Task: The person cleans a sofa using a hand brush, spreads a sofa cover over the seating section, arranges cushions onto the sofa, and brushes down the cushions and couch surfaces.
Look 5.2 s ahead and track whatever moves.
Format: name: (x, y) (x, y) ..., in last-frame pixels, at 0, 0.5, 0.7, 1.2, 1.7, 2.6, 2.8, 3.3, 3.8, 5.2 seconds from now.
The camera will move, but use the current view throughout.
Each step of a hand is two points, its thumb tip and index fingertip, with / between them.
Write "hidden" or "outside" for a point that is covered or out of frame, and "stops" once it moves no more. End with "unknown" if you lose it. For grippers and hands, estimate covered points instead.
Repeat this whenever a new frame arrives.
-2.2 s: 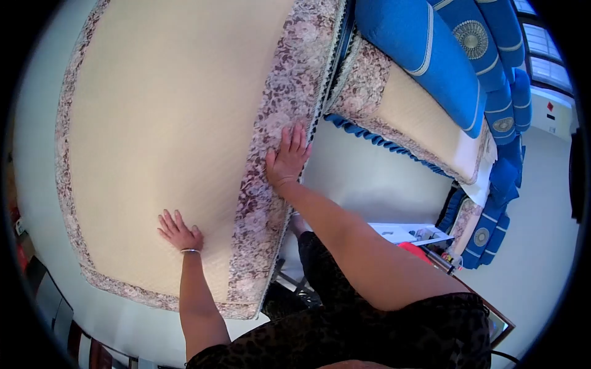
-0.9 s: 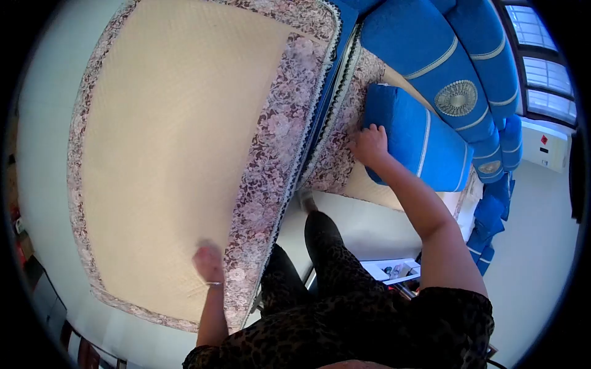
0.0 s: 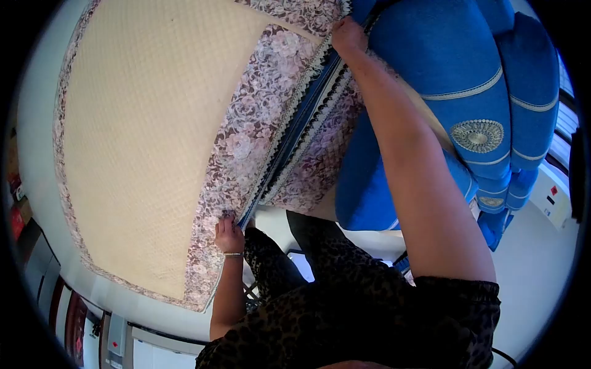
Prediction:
beige sofa cover with floral border: (162, 125) (160, 121) (163, 120) (169, 115) (157, 110) (149, 103) (147, 106) (153, 125) stops
long blue cushion with medallion: (374, 180) (374, 180) (374, 180) (374, 180) (374, 180) hidden hidden (413, 181) (408, 188) (140, 70)
left hand: (233, 226)/(233, 218) (242, 225)/(238, 215) (266, 211)/(258, 199) (271, 190)/(264, 184) (257, 174)/(240, 164) (258, 179)/(254, 166) (265, 184)/(261, 174) (364, 209)/(339, 169) (347, 211)/(338, 200) unknown
right hand: (335, 23)/(342, 23) (336, 26)/(340, 26) (346, 56)/(341, 51) (343, 52)/(337, 47) (330, 42)/(329, 24) outside (327, 6)/outside (435, 183)/(451, 177) (461, 205)/(472, 201) (450, 91)/(408, 83)

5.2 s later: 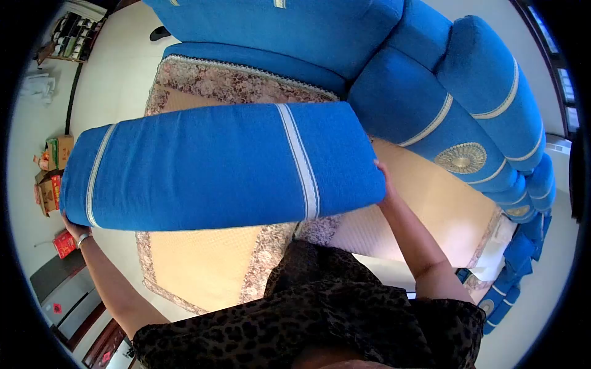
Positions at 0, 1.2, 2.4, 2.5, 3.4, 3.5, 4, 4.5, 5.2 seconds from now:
long blue cushion with medallion: (222, 166) (245, 53) (241, 51) (226, 56) stops
left hand: (63, 208)/(70, 198) (240, 55)/(230, 73) (262, 224)/(259, 214) (242, 271)/(239, 268) (268, 356)/(265, 351) (261, 358)/(259, 354) outside outside/(266, 368) outside
right hand: (378, 160)/(362, 159) (339, 66)/(371, 49) (338, 99)/(337, 62) (349, 136)/(350, 103) (271, 288)/(272, 270) (275, 295)/(271, 280) (228, 270)/(234, 258) (220, 333)/(218, 326) (217, 343)/(220, 338)

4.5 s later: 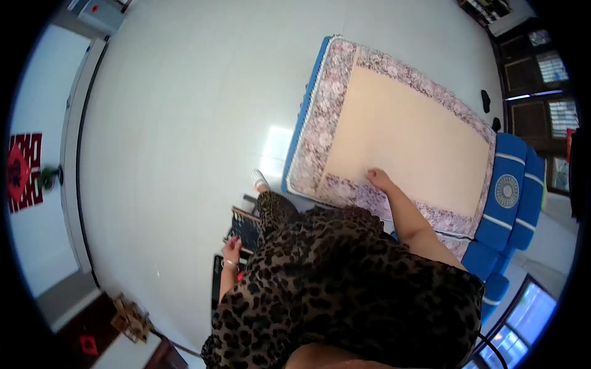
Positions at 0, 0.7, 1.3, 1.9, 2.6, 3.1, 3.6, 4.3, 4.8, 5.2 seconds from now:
left hand: (238, 240)/(236, 236) (174, 162)/(176, 159) (196, 65)/(197, 67) outside outside outside (475, 21)/(475, 24) (502, 52)/(500, 51) (534, 111)/(533, 114) (533, 122)/(532, 124)
right hand: (364, 176)/(368, 172) (333, 166)/(339, 169) (318, 40)/(323, 45) (355, 58)/(350, 67) (419, 18)/(418, 25) (420, 34)/(416, 39) (458, 66)/(453, 68) (539, 128)/(535, 132) (542, 173)/(540, 178) (551, 184)/(551, 187)

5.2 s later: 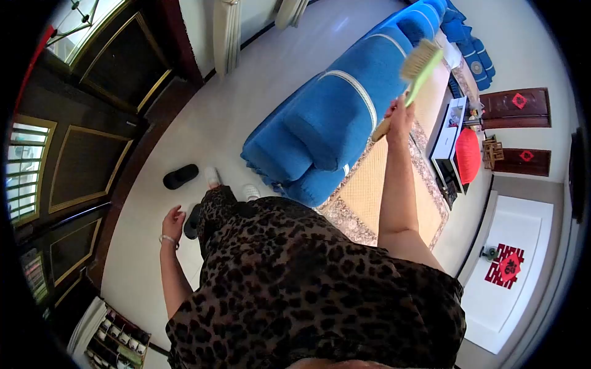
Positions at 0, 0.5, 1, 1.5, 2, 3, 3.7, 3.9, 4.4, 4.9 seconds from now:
green hand brush with wooden handle: (413, 90) (259, 83) (322, 64) (334, 47) (268, 54) (343, 25) (370, 27) (349, 40) (347, 45) (345, 34)
left hand: (183, 214)/(180, 205) (228, 104)/(235, 109) (229, 89)/(234, 94) (217, 81)/(223, 86) (251, 75)/(258, 88) (266, 7)/(268, 14) (257, 2)/(259, 9) (256, 3)/(259, 10) (254, 5)/(256, 12) (273, 30)/(273, 37)
right hand: (397, 97)/(401, 93) (257, 110)/(262, 107) (317, 71)/(323, 71) (328, 52)/(339, 46) (261, 70)/(259, 77) (338, 30)/(346, 30) (360, 29)/(371, 29) (340, 48)/(349, 51) (339, 53)/(348, 52) (337, 43)/(346, 39)

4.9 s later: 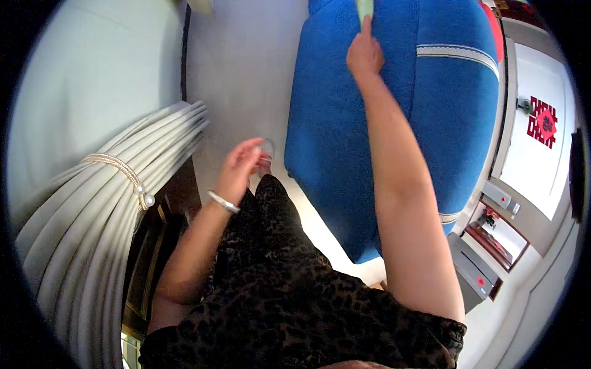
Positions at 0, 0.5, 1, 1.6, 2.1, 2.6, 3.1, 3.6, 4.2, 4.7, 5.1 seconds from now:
green hand brush with wooden handle: (366, 13) (300, 159) (316, 139) (352, 138) (371, 132) (355, 180) (319, 165) (307, 131) (304, 94) (315, 66) (357, 26)
left hand: (258, 147)/(263, 142) (269, 178)/(271, 179) (321, 156)/(324, 163) (344, 161)/(349, 172) (363, 167)/(366, 175) (337, 213)/(339, 213) (315, 189)/(314, 192) (308, 144)/(308, 153) (307, 104)/(305, 114) (315, 79)/(314, 91) (351, 42)/(354, 55)
right hand: (359, 39)/(369, 19) (302, 174)/(311, 165) (389, 170)/(393, 147) (431, 76)/(424, 65) (405, 91)/(410, 76) (341, 114)/(344, 93) (352, 120)/(339, 98) (395, 51)/(389, 30) (423, 10)/(415, 5) (418, 13)/(415, 8) (426, 21)/(419, 9)

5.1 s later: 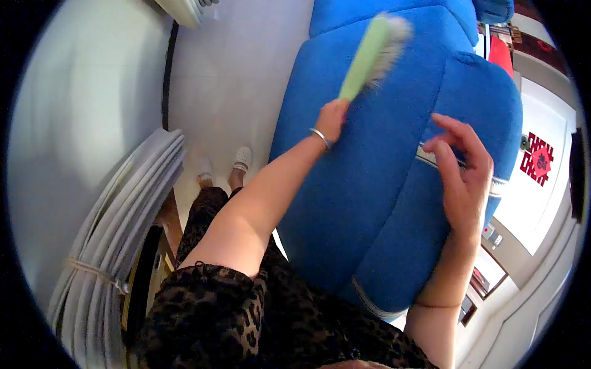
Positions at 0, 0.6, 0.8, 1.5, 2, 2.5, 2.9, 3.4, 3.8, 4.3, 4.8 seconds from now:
green hand brush with wooden handle: (356, 78) (352, 79) (319, 74) (321, 61) (291, 77) (314, 101) (293, 117) (291, 154) (278, 186) (291, 199) (290, 201)
left hand: (344, 100)/(345, 113) (339, 101)/(332, 107) (311, 96)/(311, 105) (313, 77)/(313, 87) (290, 86)/(293, 96) (306, 122)/(303, 128) (290, 138)/(294, 145) (293, 171)/(297, 178) (280, 198)/(284, 206) (288, 213)/(285, 216) (283, 216)/(285, 224)
right hand: (438, 144)/(437, 119) (421, 146)/(427, 124) (401, 151)/(403, 126) (416, 34)/(416, 21) (414, 21)/(422, 9) (373, 0)/outside (366, 5)/outside (403, 30)/(403, 18) (386, 207)/(374, 184) (405, 245)/(409, 238) (396, 251)/(407, 242)

